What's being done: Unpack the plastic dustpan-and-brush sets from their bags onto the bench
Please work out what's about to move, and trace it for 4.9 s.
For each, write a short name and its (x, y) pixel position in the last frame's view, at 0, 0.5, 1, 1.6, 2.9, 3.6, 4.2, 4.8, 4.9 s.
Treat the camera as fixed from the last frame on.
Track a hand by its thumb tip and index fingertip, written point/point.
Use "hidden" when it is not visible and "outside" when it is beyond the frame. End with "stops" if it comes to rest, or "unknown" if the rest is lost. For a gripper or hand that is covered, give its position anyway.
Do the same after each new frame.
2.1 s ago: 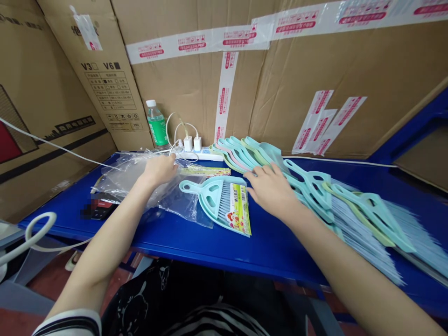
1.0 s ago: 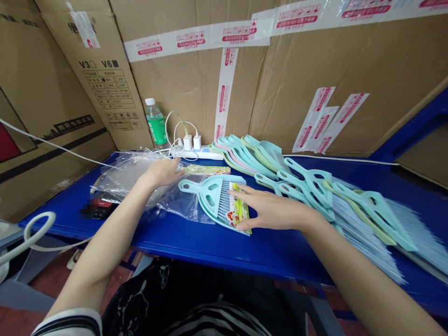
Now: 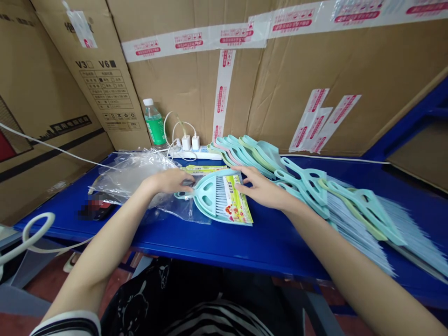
mint green dustpan-and-brush set: (218, 196) (218, 194) (216, 197) (214, 198) (214, 195) (215, 195) (213, 196) (204, 194) (200, 193)
clear plastic bag: (182, 203) (181, 203) (181, 203) (182, 201) (189, 191) (194, 193) (200, 195) stops
yellow printed label card: (237, 199) (236, 197) (234, 198) (232, 200) (232, 197) (233, 196) (229, 199) (217, 198) (214, 197)
left hand: (193, 192)/(194, 186) (194, 191)/(194, 186) (198, 180)/(198, 183) (195, 189)/(209, 167) (170, 169)/(172, 169) (177, 177)/(182, 180) (175, 180)/(181, 179) (168, 173)/(174, 176) (166, 174)/(171, 174)
right hand: (233, 185)/(226, 170) (231, 183)/(225, 168) (230, 190)/(224, 177) (230, 193)/(225, 179) (231, 191)/(229, 176) (231, 190)/(228, 176) (229, 189)/(226, 179) stops

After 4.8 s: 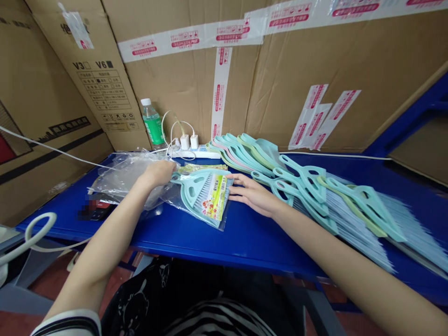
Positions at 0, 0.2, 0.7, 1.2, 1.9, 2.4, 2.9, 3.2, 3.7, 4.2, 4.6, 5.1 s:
mint green dustpan-and-brush set: (202, 193) (199, 192) (192, 191) (194, 192) (206, 201) (210, 202) (211, 202) (211, 202) (211, 202) (211, 202) (209, 203) (207, 204)
clear plastic bag: (197, 195) (197, 195) (196, 196) (199, 196) (212, 205) (215, 206) (216, 206) (216, 205) (215, 205) (215, 205) (214, 207) (212, 211)
yellow printed label card: (216, 197) (213, 196) (206, 195) (211, 196) (225, 205) (227, 206) (228, 206) (225, 205) (225, 205) (224, 205) (223, 206) (217, 210)
left hand: (167, 173)/(173, 175) (165, 173)/(169, 173) (166, 175)/(163, 173) (165, 180)/(166, 180) (174, 187)/(180, 192) (178, 191)/(182, 194) (179, 193)/(183, 195) (182, 193)/(185, 196) (180, 192)/(186, 195) (180, 191)/(185, 195) (177, 189)/(189, 194) (178, 176)/(187, 178)
right hand: (226, 188)/(225, 179) (226, 188)/(224, 179) (226, 190)/(223, 180) (226, 189)/(224, 174) (228, 197)/(242, 205) (231, 204)/(241, 204) (228, 211)/(217, 197) (227, 211)/(217, 197) (228, 209)/(220, 195) (231, 205)/(225, 198) (238, 187)/(234, 189) (239, 187)/(230, 186)

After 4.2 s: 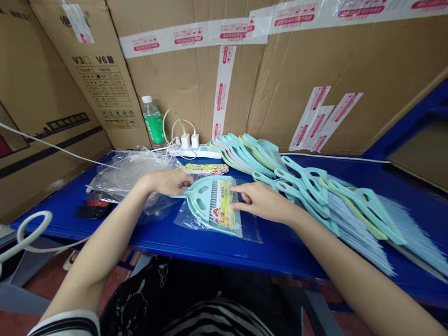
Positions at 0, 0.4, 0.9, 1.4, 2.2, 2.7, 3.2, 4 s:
yellow printed label card: (225, 205) (223, 206) (218, 210) (216, 212) (213, 209) (212, 209) (215, 209) (219, 209)
left hand: (180, 191)/(186, 195) (177, 189)/(189, 193) (179, 175)/(188, 178) (175, 172)/(178, 169) (189, 175)/(190, 171) (195, 178)/(199, 177) (198, 181)/(209, 177) (194, 178)/(200, 175)
right hand: (232, 205)/(226, 198) (240, 188)/(236, 190) (240, 187)/(232, 186) (243, 187)/(231, 186) (244, 191)/(230, 184) (244, 201)/(227, 186) (236, 190)/(229, 176) (247, 191)/(230, 176)

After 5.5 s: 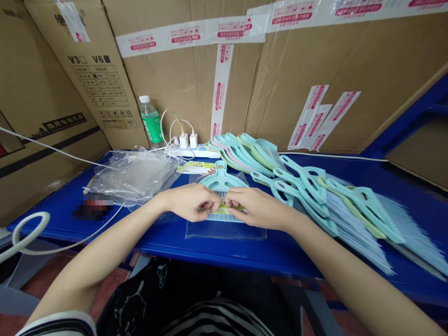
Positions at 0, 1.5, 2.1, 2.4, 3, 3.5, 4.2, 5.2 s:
left hand: (202, 213)/(209, 217) (204, 220)/(202, 221) (195, 218)/(204, 222) (199, 219)/(203, 222) (202, 228)/(203, 223) (191, 250)/(204, 224) (195, 240)/(204, 233) (199, 231)/(202, 221)
right hand: (229, 208)/(235, 212) (238, 218)/(246, 220) (240, 216)/(245, 220) (238, 218)/(244, 221) (239, 219)/(243, 223) (235, 217)/(245, 221) (237, 219)/(241, 219) (235, 223)/(243, 224)

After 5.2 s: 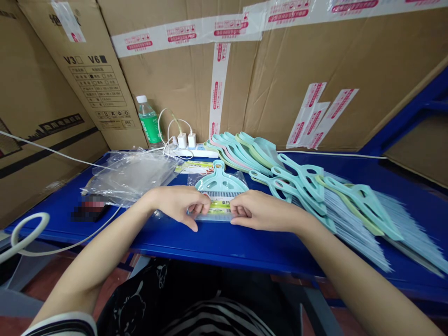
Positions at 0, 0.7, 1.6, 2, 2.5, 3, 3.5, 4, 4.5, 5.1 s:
yellow printed label card: (220, 207) (217, 203) (218, 199) stops
left hand: (197, 231)/(200, 221) (197, 209)/(196, 213) (203, 210)/(197, 209) (196, 202)/(198, 207) (190, 202)/(199, 206) (193, 201)/(199, 203) (200, 202)/(199, 203) stops
right hand: (234, 223)/(241, 223) (234, 209)/(237, 215) (236, 207)/(238, 214) (238, 206)/(235, 211) (248, 204)/(231, 205) (235, 204)/(230, 204) (237, 200)/(231, 204) stops

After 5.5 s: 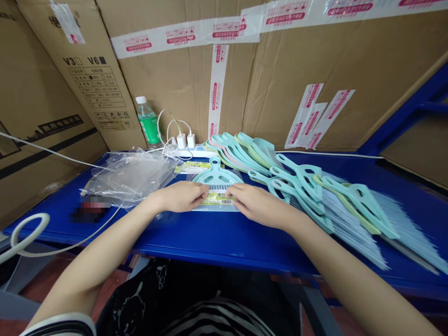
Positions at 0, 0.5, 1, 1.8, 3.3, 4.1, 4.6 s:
left hand: (200, 200)/(199, 203) (201, 201)/(199, 203) (201, 200)/(199, 202) (201, 200)/(199, 203) (198, 202)/(222, 205) (192, 196)/(203, 207) (182, 191)/(196, 202)
right hand: (237, 200)/(228, 204) (236, 201)/(228, 204) (235, 201)/(228, 204) (239, 200)/(229, 203) (234, 202)/(223, 205) (243, 200)/(242, 211) (247, 199)/(249, 211)

